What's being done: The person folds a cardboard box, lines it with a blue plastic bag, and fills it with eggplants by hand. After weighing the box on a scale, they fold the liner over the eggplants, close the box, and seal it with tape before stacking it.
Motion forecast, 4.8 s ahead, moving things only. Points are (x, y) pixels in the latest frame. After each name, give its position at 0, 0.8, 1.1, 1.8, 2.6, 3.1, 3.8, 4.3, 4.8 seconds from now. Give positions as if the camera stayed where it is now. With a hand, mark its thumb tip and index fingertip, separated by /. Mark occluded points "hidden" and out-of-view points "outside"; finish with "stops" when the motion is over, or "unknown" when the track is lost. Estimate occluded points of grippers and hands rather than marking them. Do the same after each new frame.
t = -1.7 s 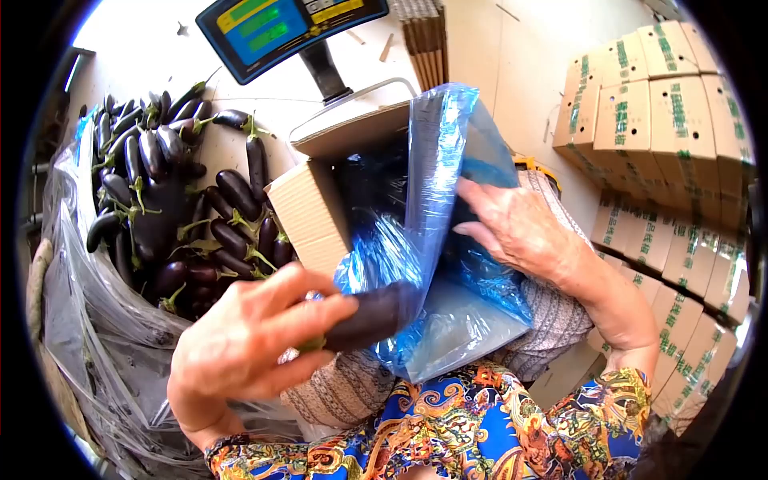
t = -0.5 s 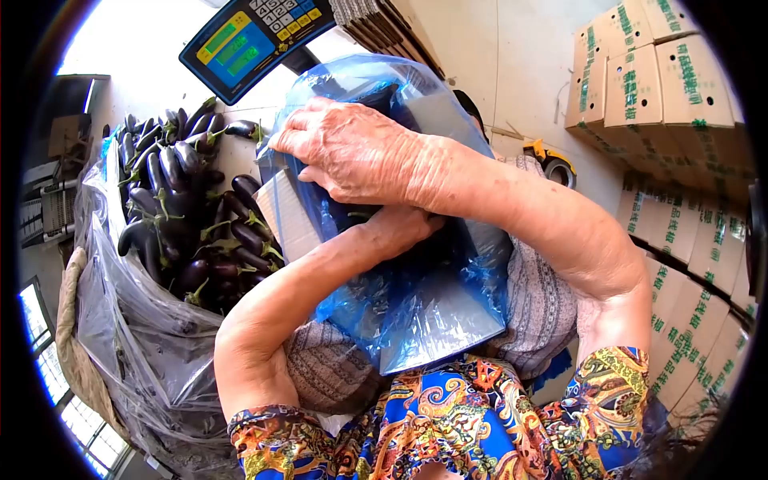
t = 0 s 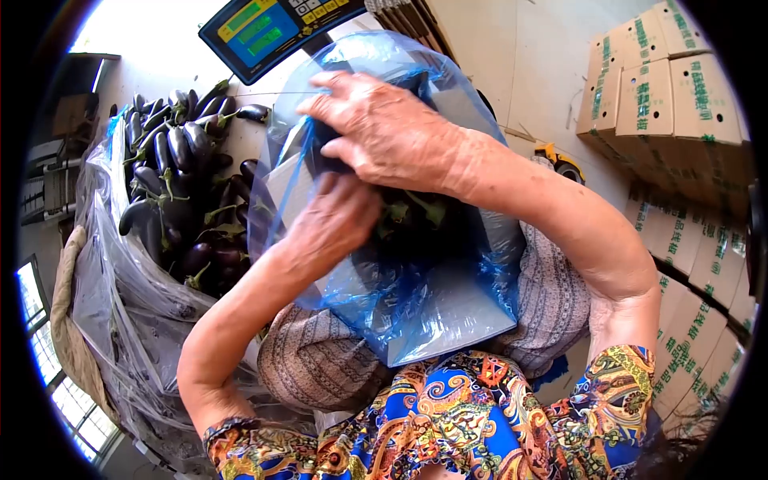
blue plastic liner bag: (396, 228) (396, 212) (394, 212) (393, 213) (330, 208) (374, 203) (379, 234) (377, 225) (372, 217)
long slender eggplant: hidden hidden hidden (286, 192) (286, 192) (286, 192) (286, 192) (286, 192) (301, 177)
left hand: (353, 222)/(373, 195) (281, 165)/(278, 153) (281, 171)/(280, 160) (281, 182)/(269, 163) (217, 187)/(218, 175) (265, 165)/(268, 157) (273, 234)/(297, 224) (322, 282)/(324, 277) (302, 185)/(289, 168)
right hand: (329, 141)/(307, 102) (379, 188)/(385, 186) (380, 186)/(387, 182) (380, 200)/(371, 178) (299, 34)/(307, 46) (335, 57)/(351, 63) (377, 293)/(364, 285) (389, 364)/(387, 358) (363, 346)/(352, 326)

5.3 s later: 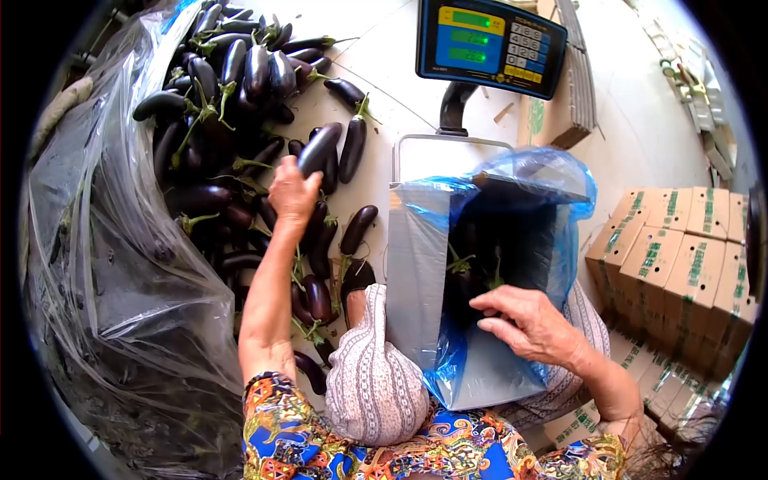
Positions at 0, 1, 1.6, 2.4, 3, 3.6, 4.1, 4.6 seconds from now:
blue plastic liner bag: (486, 276) (486, 276) (486, 276) (486, 276) (486, 276) (498, 289) (496, 280) (479, 284)
long slender eggplant: (318, 149) (452, 240) (452, 269) stops
long dark eggplant: (353, 148) (353, 148) (338, 144) (471, 253) (478, 258) stops
plump purple eggplant: (285, 193) (285, 193) (285, 193) (285, 193) (287, 189) (488, 300) (511, 248) (511, 252)
left hand: (317, 174)/(293, 161) (341, 178)/(337, 166) (325, 171)/(326, 151) (296, 208)/(297, 199) (299, 204)/(281, 202) (475, 318)/(466, 255) (512, 271)/(527, 242) (443, 236)/(453, 196)
right hand: (485, 326)/(479, 305) (436, 252)/(461, 229) (524, 237)/(519, 222) (474, 257)/(485, 239) (535, 202)/(539, 185) (523, 167)/(538, 168) (522, 157)/(535, 161) (587, 171)/(587, 145)

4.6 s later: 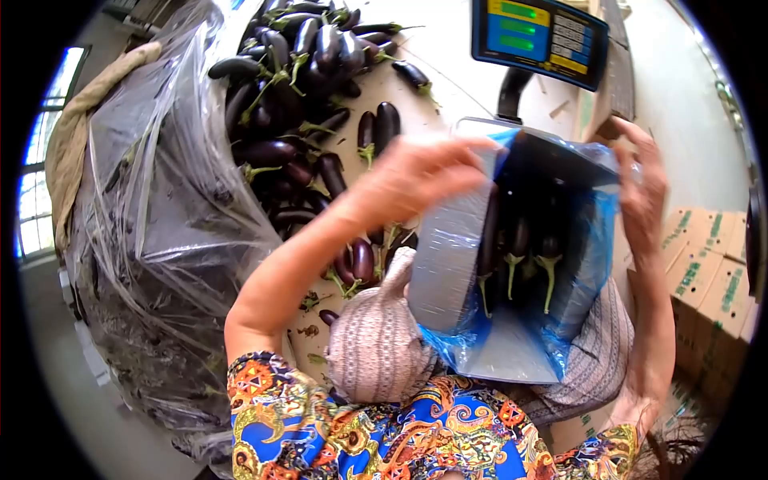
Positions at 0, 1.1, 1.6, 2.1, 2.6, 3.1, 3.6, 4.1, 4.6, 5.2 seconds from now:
large long-stemmed eggplant: (332, 175) (329, 185) (583, 331) (530, 292) (520, 287) (523, 289) (542, 302) (579, 328) (583, 333) (571, 316)
long glossy eggplant: (328, 195) (328, 195) (328, 195) (328, 195) (328, 195) (328, 190) (341, 197) (343, 203) (356, 207) (351, 229)
left hand: (478, 183)/(491, 151) (357, 190)/(331, 164) (460, 218)/(481, 175) (384, 237)/(389, 225) (342, 202)/(339, 185) (339, 198)/(343, 179) (288, 160)/(297, 153) (291, 185)/(305, 186) (302, 175)/(323, 183) (335, 180)/(322, 182)
right hand: (617, 145)/(618, 122) (550, 245)/(546, 236) (607, 285)/(586, 269) (528, 274)/(553, 261) (531, 259)/(540, 261) (528, 254)/(536, 249) (574, 257)/(576, 261) (637, 244)/(627, 252) (639, 244)/(626, 253) (619, 224)/(609, 234)

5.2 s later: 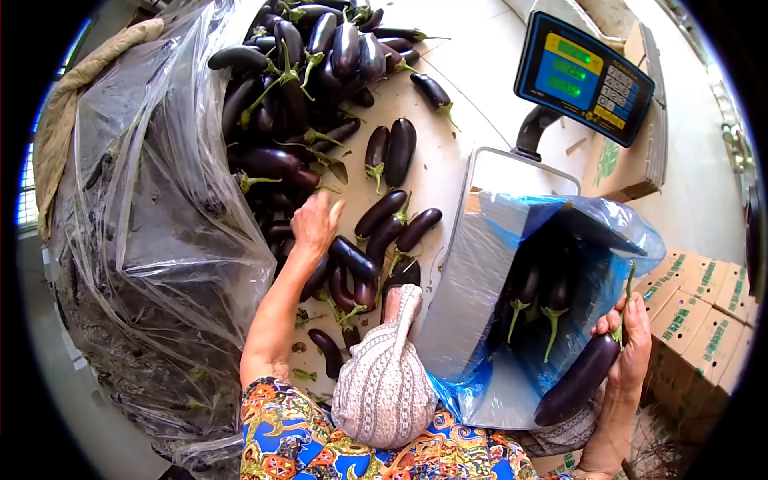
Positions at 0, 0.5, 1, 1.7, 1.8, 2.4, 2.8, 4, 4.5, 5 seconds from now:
large long-stemmed eggplant: (578, 379) (574, 374) (568, 371) (574, 379) (577, 384) (615, 386) (619, 391) (623, 395) (617, 393) (540, 355)
small curved eggplant: (377, 148) (372, 165) (349, 193) stops
slim curved eggplant: (380, 240) (380, 240) (380, 240) (369, 223) (357, 223) (535, 374) (529, 353) (521, 363) (506, 350) (501, 355)
left hand: (342, 203)/(326, 203) (365, 178)/(369, 179) (358, 220)/(354, 208) (359, 210)/(346, 189) (331, 203)/(328, 180) (537, 361)/(536, 335) (534, 345)/(523, 323) (493, 361)/(503, 354) (480, 351)/(481, 344) (479, 309)/(486, 291)
right hand: (635, 298)/(624, 306) (628, 287)/(617, 295) (623, 288)/(612, 291) (632, 296)/(622, 299) (639, 300)/(628, 304) (686, 339)/(681, 335) (687, 350)/(683, 345) (690, 355)/(683, 350) (678, 337)/(668, 336) (563, 290)/(566, 288)

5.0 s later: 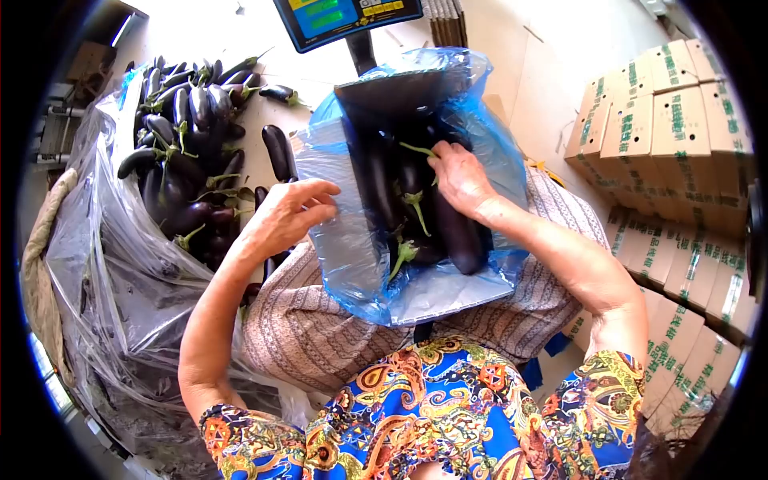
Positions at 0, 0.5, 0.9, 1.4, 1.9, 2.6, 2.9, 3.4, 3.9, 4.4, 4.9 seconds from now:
long glossy eggplant: (280, 249) (280, 249) (280, 249) (280, 249) (274, 246) (419, 231) (409, 231) (401, 219) (403, 231) stops
left hand: (330, 210)/(336, 196) (290, 232)/(293, 221) (264, 237)/(262, 232) (235, 235)/(233, 229) (278, 248)/(273, 232) (411, 248)/(427, 238) (361, 210)/(374, 187) (325, 225)/(294, 175) (329, 228)/(308, 184) (313, 243)/(310, 210) (280, 296)/(261, 279)
right hand: (432, 157)/(438, 155) (416, 199)/(412, 169) (421, 181)/(406, 149) (426, 181)/(406, 151) (425, 180)/(421, 158) (430, 181)/(432, 159) (414, 199)/(410, 179) (408, 274)/(414, 272) (393, 248)/(385, 239) (367, 210)/(364, 197) (380, 211)/(372, 184)

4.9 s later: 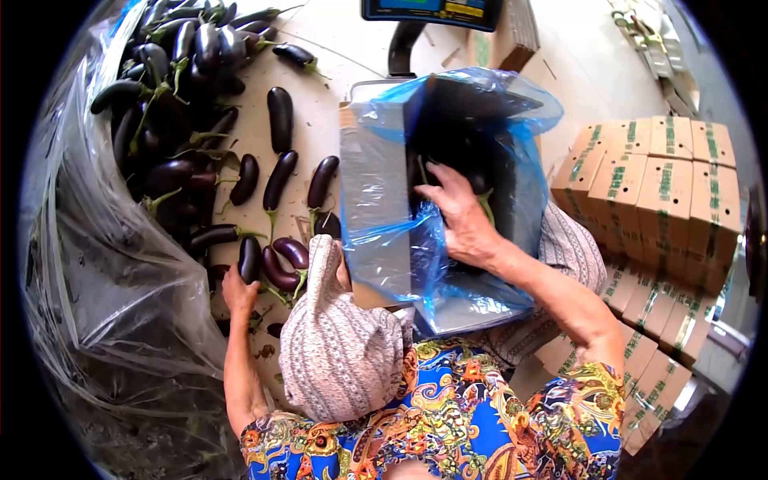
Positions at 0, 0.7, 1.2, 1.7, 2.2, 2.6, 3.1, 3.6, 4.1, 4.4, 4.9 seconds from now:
thick glossy eggplant: (250, 260) (379, 236) (431, 184) (456, 174) (450, 177) (454, 175) (448, 177) (446, 180) (458, 167) stops
left hand: (253, 283)/(233, 262) (322, 247)/(375, 200) (381, 241)/(421, 148) (469, 187)/(438, 132) (460, 214)/(436, 147) (430, 249)/(454, 238) (413, 238)/(431, 228) (413, 227)/(430, 210) (384, 159)/(399, 143) (313, 165)/(321, 157) (314, 180)/(321, 173)
right hand: (424, 215)/(423, 186) (460, 194)/(459, 181) (462, 186)/(465, 179) (466, 184)/(474, 170) (448, 191)/(462, 144) (461, 185)/(461, 139) (445, 198)/(446, 144) (449, 221)/(447, 167) (506, 189)/(517, 153) (549, 157)/(559, 127) (552, 143)/(563, 117)

